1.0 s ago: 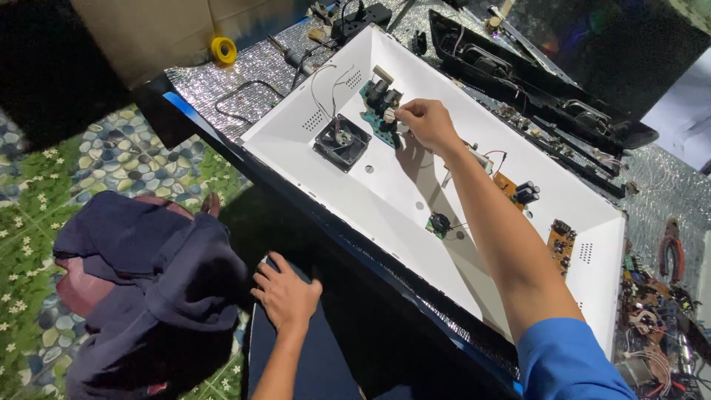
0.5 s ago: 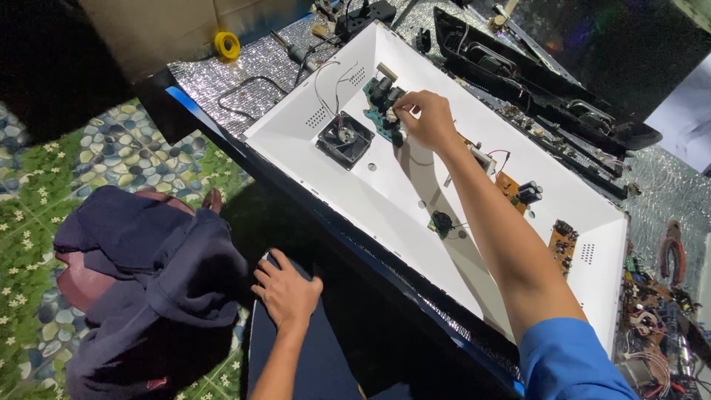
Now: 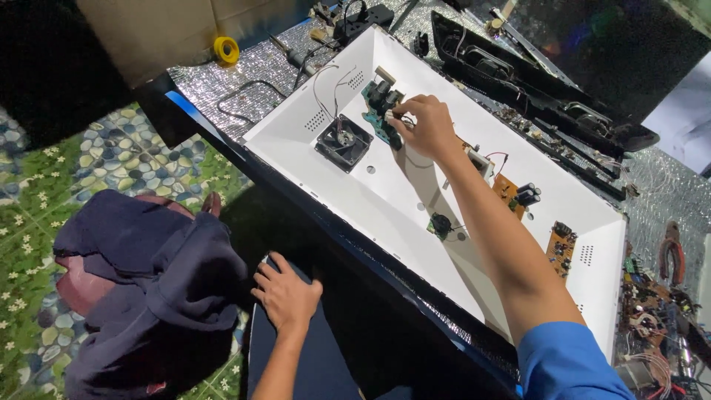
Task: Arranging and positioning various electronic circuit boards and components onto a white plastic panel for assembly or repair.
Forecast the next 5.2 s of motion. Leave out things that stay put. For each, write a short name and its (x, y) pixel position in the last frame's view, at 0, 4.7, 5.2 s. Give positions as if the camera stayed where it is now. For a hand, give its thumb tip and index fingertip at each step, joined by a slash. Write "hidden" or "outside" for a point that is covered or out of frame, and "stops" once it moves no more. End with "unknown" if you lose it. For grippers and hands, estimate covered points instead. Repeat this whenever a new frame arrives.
right hand: (390, 119)/(393, 113) outside (687, 381)/outside

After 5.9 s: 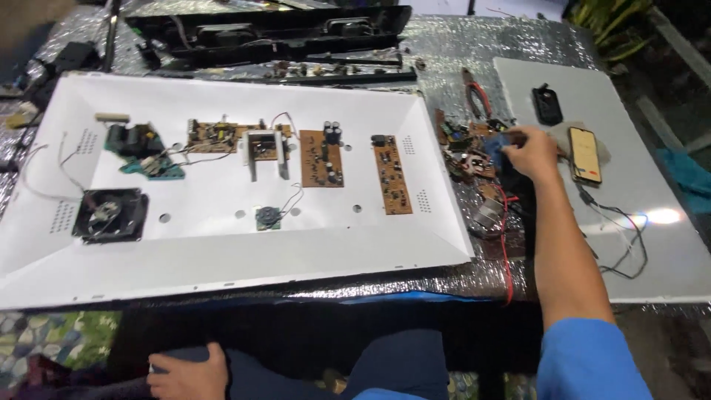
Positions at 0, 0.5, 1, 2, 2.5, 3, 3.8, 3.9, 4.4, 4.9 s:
small blue circuit board: (497, 147) (405, 154) (366, 172) (360, 163) stops
brown rectangular circuit board: (478, 139) (478, 139) (478, 139) (478, 139) (499, 147) (522, 137) (355, 208) (351, 208) stops
right hand: (503, 148)/(505, 134) (410, 143)/(411, 123) (367, 192)/(360, 169) (387, 190)/(386, 162) (488, 163)/(503, 147) (553, 149)/(543, 137) (384, 188)/(377, 185) (378, 194)/(372, 192) (370, 221)/(368, 194) (383, 208)/(376, 178)

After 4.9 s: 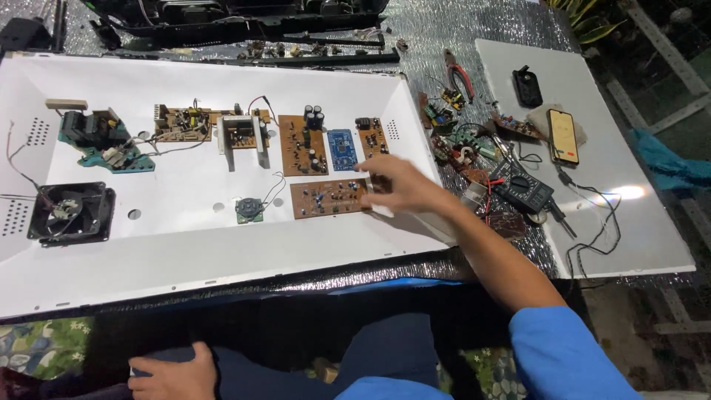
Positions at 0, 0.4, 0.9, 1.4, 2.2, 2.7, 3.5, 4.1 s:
long pinkish-brown circuit board: (515, 126) (511, 127) (501, 139) (495, 145) (487, 154) (481, 96) (161, 212) (156, 213)
right hand: (367, 196)/(358, 165) (500, 140)/(511, 119) (503, 149)/(509, 132) (509, 144)/(507, 134) (499, 173)/(500, 146) (486, 106)/(489, 98) (193, 227)/(192, 186) (181, 230)/(187, 190)

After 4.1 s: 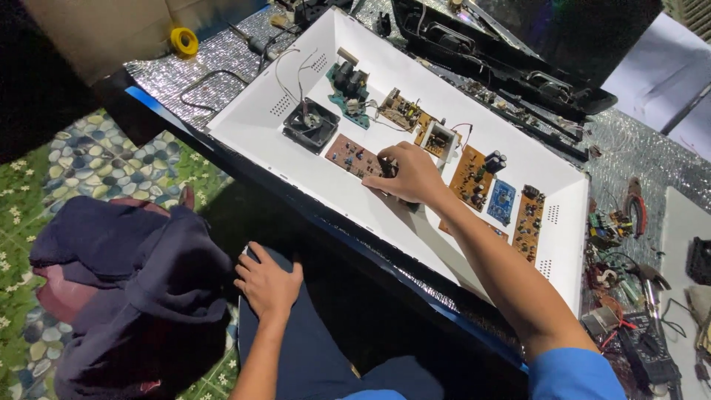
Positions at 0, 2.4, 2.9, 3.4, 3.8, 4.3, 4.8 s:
red circuit board: hidden (594, 268) (645, 254) (666, 250) (597, 194) (393, 125) (371, 140)
right hand: (363, 181)/(380, 156) (600, 272)/(599, 263) (663, 275)/(659, 263) (681, 266)/(681, 258) (620, 213)/(615, 194) (404, 133)/(395, 124) (374, 152)/(368, 148)

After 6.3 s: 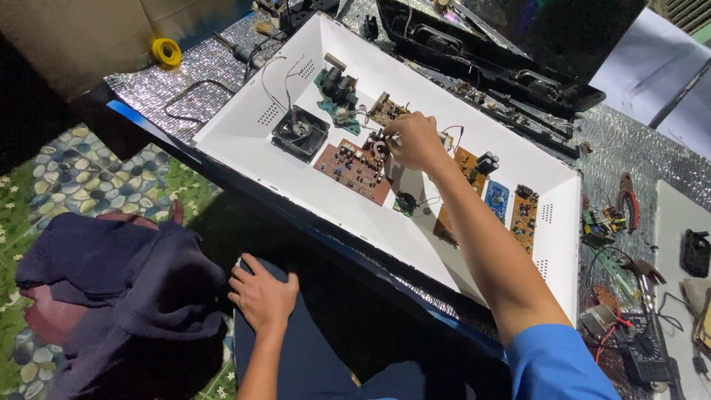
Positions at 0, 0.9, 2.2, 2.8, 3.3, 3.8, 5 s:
small green board with round speaker: (404, 203) (404, 203) (404, 203) (404, 203) (404, 203) (420, 200) (423, 202)
right hand: (389, 145)/(383, 138) (357, 179)/(361, 154) (373, 153)/(368, 144) (375, 178)/(375, 159) (414, 209)/(413, 189) (425, 209)/(423, 191) (424, 214)/(423, 194)

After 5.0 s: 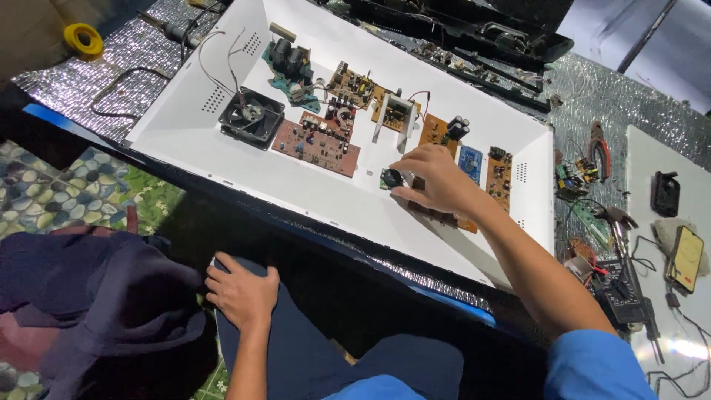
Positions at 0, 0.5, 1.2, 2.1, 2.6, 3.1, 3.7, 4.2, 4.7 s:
small board with yellow transformer: (570, 183) (570, 183) (570, 183) (574, 208) (589, 211) (594, 216) (424, 158) (402, 157) (402, 157)
right hand: (394, 191)/(391, 170) (411, 201)/(410, 169) (590, 209)/(597, 197) (585, 224)/(592, 214) (579, 222)/(600, 201) (590, 214)/(604, 210) (413, 151)/(427, 152) (390, 158)/(413, 147) (386, 156)/(407, 147)

